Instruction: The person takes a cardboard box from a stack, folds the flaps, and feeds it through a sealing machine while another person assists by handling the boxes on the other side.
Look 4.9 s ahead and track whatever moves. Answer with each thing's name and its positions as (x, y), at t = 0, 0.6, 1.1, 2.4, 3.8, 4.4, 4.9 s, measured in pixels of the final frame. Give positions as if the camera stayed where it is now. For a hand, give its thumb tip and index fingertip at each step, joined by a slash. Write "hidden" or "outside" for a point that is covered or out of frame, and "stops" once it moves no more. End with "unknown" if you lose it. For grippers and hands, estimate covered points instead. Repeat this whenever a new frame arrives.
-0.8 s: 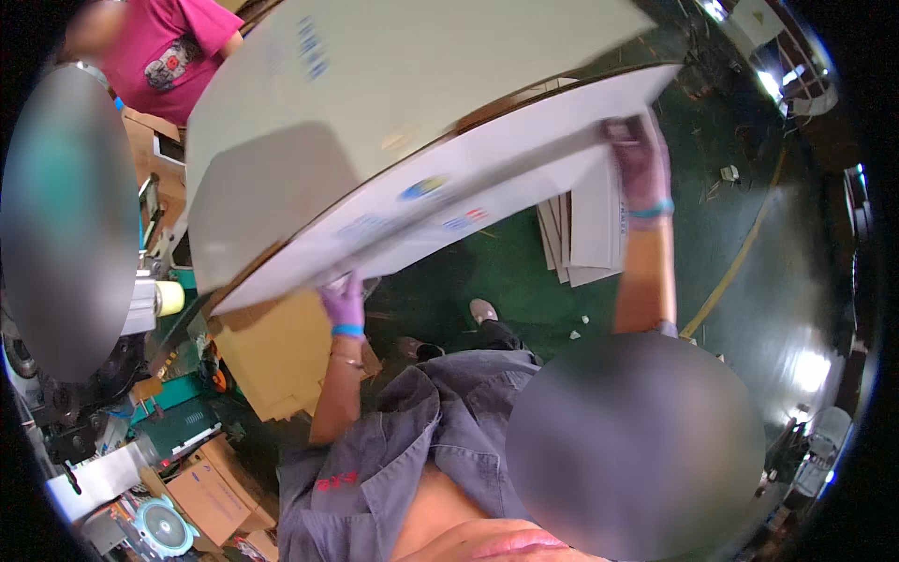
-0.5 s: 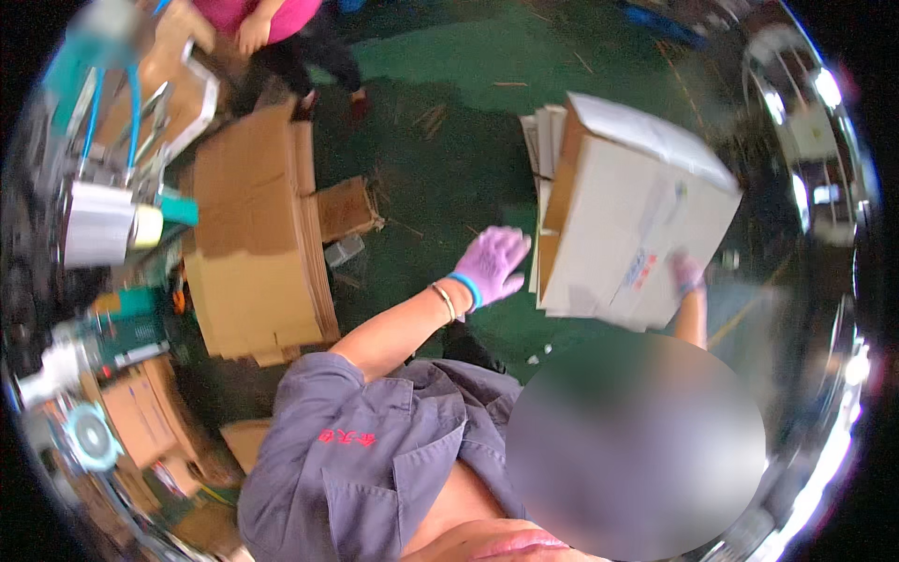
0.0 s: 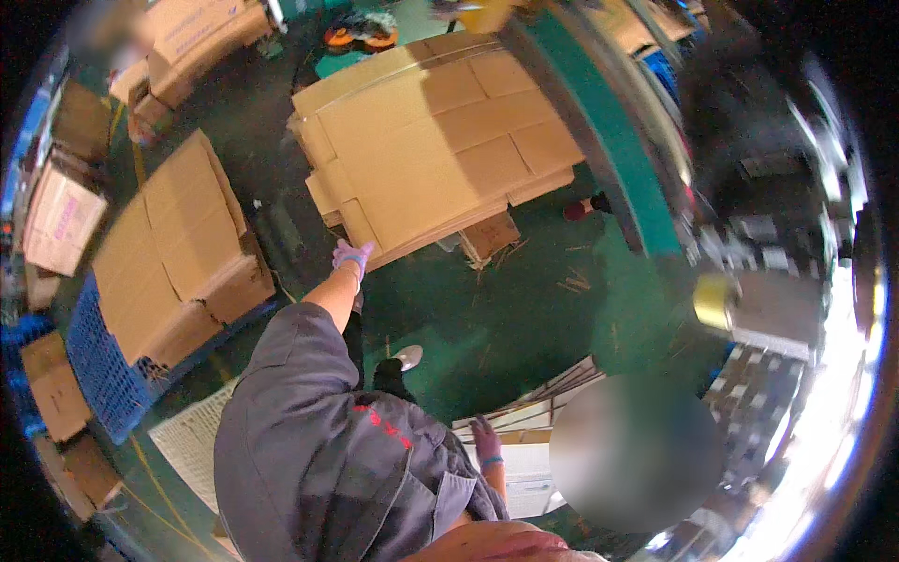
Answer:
white printed cardboard box: (527, 471) (555, 441) (565, 470) stops
brown and white cardboard box blank: (435, 152) (432, 159) (427, 149) (652, 245) (551, 253) (549, 232) (565, 262)
left hand: (371, 244)/(340, 241) (362, 233)/(339, 206) (380, 260)/(385, 242) (541, 146)/(579, 123) (556, 90)/(579, 75) (564, 94)/(587, 69) (473, 128)/(477, 88)
right hand: (471, 430)/(470, 418) (442, 379)/(446, 376) (421, 277)/(433, 246) (697, 383)/(669, 334) (693, 349)/(710, 329) (715, 342)/(716, 320) (705, 401)/(716, 385)

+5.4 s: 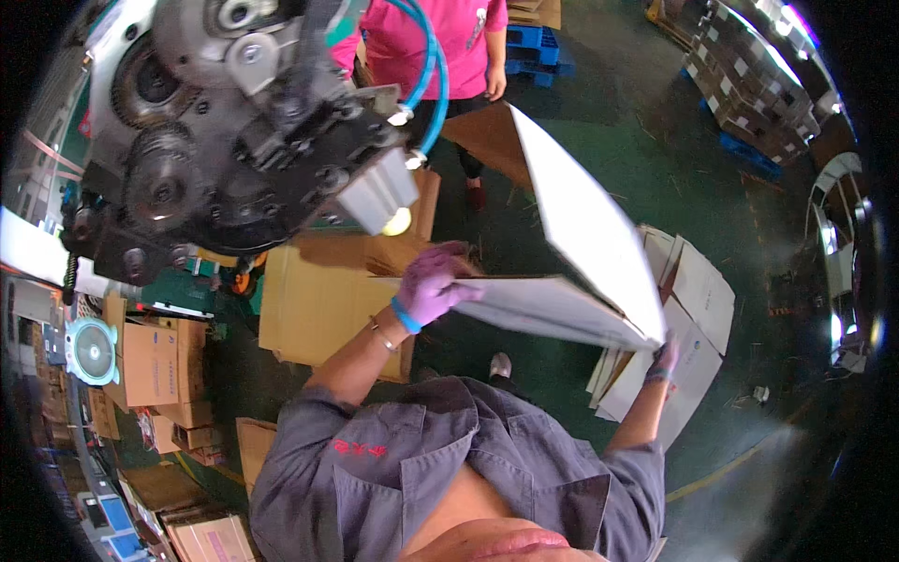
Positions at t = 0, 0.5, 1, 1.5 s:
brown and white cardboard box blank: (569, 274) (638, 289) (554, 287) (530, 238)
left hand: (478, 296)/(468, 277) (594, 377)/(593, 363) (580, 275)/(583, 228) (456, 262)/(454, 253)
right hand: (665, 330)/(663, 324) (684, 242)/(684, 226) (646, 176)/(652, 175) (693, 213)/(704, 191)

